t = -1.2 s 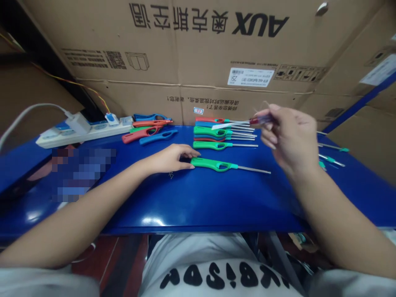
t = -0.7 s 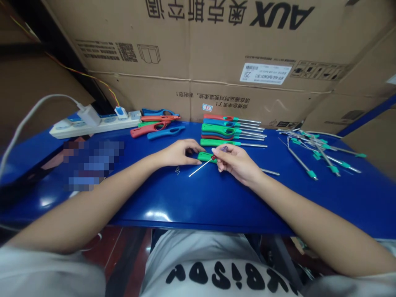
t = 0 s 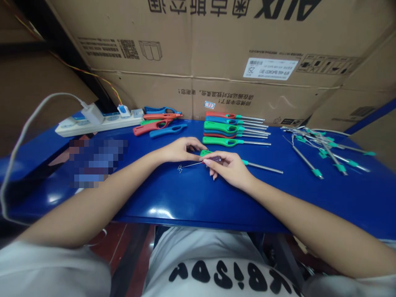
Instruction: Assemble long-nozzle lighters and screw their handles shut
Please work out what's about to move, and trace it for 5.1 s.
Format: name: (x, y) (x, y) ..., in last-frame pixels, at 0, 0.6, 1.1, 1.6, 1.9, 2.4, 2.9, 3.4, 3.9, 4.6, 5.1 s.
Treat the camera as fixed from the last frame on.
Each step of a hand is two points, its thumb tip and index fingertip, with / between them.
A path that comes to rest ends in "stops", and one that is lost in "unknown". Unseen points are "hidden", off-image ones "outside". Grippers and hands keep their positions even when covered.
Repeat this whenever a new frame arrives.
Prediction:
red-handled screwdriver: (204, 161) (222, 148) (205, 160) (236, 141) (238, 139) (240, 139) (237, 143) (230, 151) (236, 144) (231, 150) (225, 151)
green long-nozzle lighter: (236, 161) (232, 163) (237, 162) (238, 166) (240, 167) (241, 166) (241, 166) (240, 165) (238, 166) (245, 175) (245, 175)
left hand: (202, 160)/(207, 151) (205, 166)/(209, 155) (204, 164)/(208, 156) (209, 172)/(212, 160) (218, 164)/(218, 155) (219, 158)/(215, 157) (217, 169)/(217, 168) (218, 177)/(218, 177) (212, 171)/(217, 161) (219, 183)/(223, 174) (219, 184)/(223, 175)
right hand: (203, 162)/(202, 161) (226, 137)/(223, 146) (209, 161)/(207, 162) (247, 122)/(239, 138) (249, 120)/(241, 136) (251, 120)/(242, 136) (233, 138)/(231, 144) (227, 152)/(219, 131) (230, 144)/(232, 125) (225, 150)/(224, 131) (221, 154)/(215, 132)

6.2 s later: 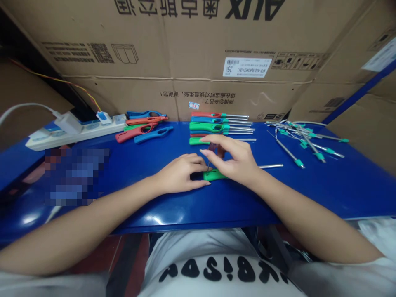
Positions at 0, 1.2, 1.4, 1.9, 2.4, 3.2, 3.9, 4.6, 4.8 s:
red-handled screwdriver: (218, 154) (209, 153) (214, 155) (213, 154) (208, 154) (214, 153) (209, 157) (209, 159) (207, 156)
right hand: (206, 153)/(199, 143) (209, 153)/(196, 145) (204, 157)/(201, 152) (205, 157)/(196, 146) (206, 156)/(197, 146) (206, 154)/(199, 146) (208, 155)/(195, 153) (207, 155)/(198, 150) (210, 152)/(196, 148)

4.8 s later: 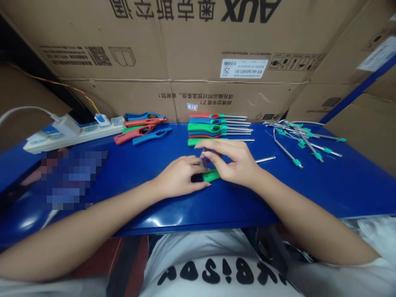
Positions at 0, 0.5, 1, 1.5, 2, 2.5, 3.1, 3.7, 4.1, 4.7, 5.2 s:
red-handled screwdriver: (204, 158) (204, 156) (254, 117) (279, 127) (270, 138) hidden hidden hidden hidden hidden hidden
green long-nozzle lighter: (230, 169) (229, 168) (228, 168) (224, 166) (219, 152) (216, 140) stops
left hand: (209, 184)/(209, 176) (209, 184)/(209, 175) (200, 178)/(204, 169) (200, 169)/(205, 162) (195, 153)/(196, 145) (193, 145)/(191, 138) (194, 144)/(188, 134) (192, 142)/(186, 135) (193, 144)/(187, 136) (194, 146)/(189, 136) (173, 143)/(171, 132)
right hand: (207, 153)/(194, 150) (208, 155)/(190, 147) (236, 117)/(238, 117) (276, 131)/(275, 130) (270, 146)/(267, 143) (253, 139)/(254, 137) (252, 137)/(253, 138) (250, 139)/(252, 139) (249, 140)/(251, 141) (249, 141)/(250, 141) (255, 130)/(257, 129)

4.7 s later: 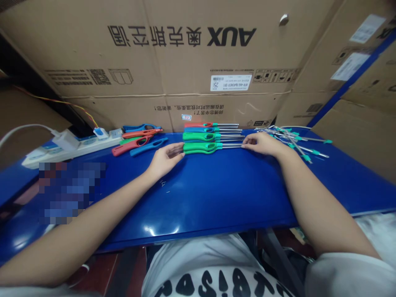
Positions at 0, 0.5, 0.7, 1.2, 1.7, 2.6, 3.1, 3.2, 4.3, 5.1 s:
blue lighter handle half: (148, 146) (148, 146) (151, 145) (153, 147) (151, 145) (199, 164) (212, 184) (211, 185) (212, 184) (212, 182)
blue lighter handle half: hidden hidden hidden hidden hidden (199, 171) (201, 168) (202, 166) (205, 163) (205, 163)
left hand: (189, 154)/(185, 145) (169, 152)/(168, 141) (152, 153)/(148, 143) (149, 154)/(146, 154) (153, 152)/(145, 154) (195, 178)/(199, 159) (187, 175)/(191, 158) (191, 175)/(192, 158) (168, 187)/(166, 186) (198, 188)/(198, 179)
right hand: (242, 147)/(243, 147) (246, 136)/(249, 136) (247, 130)/(248, 132) (218, 154)/(215, 155) (218, 153)/(215, 154) (212, 164)/(215, 164) (220, 179)/(232, 177) (218, 180)/(233, 177) (248, 146)/(260, 153) (270, 148)/(276, 148)

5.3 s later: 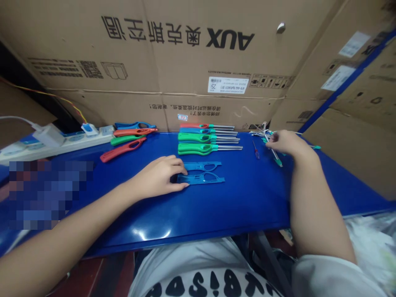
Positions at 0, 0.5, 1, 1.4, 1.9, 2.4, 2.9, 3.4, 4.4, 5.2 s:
blue lighter handle half: (200, 178) (197, 173) (190, 173) stops
blue lighter handle half: (200, 166) (200, 166) (190, 162) (194, 162) stops
metal nozzle tube with white wires: (270, 140) (241, 145) (223, 152) (211, 164) (207, 170) (206, 171) (207, 170) (204, 170) (203, 170) (212, 160)
left hand: (188, 185)/(187, 178) (185, 181)/(186, 175) (181, 180)/(180, 173) (189, 167)/(190, 154) (193, 174)/(196, 172) (191, 173)/(191, 174) (189, 172)/(189, 172) (190, 173)/(193, 174) (192, 176)/(197, 169) (192, 178)/(191, 153)
right hand: (268, 146)/(271, 146) (240, 151)/(243, 149) (222, 160)/(224, 155) (212, 169)/(211, 166) (209, 175)/(206, 172) (209, 175)/(206, 174) (209, 173)/(207, 171) (206, 171)/(203, 172) (205, 173)/(201, 173) (213, 164)/(209, 163)

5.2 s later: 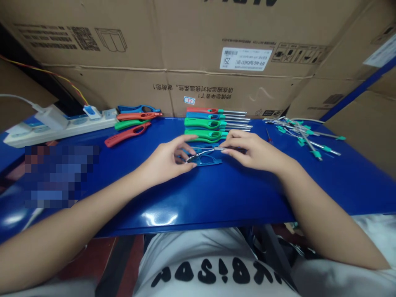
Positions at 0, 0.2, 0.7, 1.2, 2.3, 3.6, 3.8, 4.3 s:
metal nozzle tube with white wires: (222, 148) (223, 153) (223, 162) (224, 161) (221, 160) (221, 161) (221, 160) (220, 170)
left hand: (199, 167)/(199, 140) (199, 158)/(198, 141) (198, 156)/(196, 150) (197, 159)/(198, 156) (196, 159)/(197, 158) (191, 164)/(192, 166) (192, 167)/(191, 167) (197, 172)/(204, 163)
right hand: (223, 152)/(218, 151) (226, 155)/(221, 155) (226, 166)/(222, 164) (226, 163)/(226, 163) (227, 158)/(226, 163) (227, 158)/(228, 164) (226, 158)/(228, 163) (213, 162)/(212, 164)

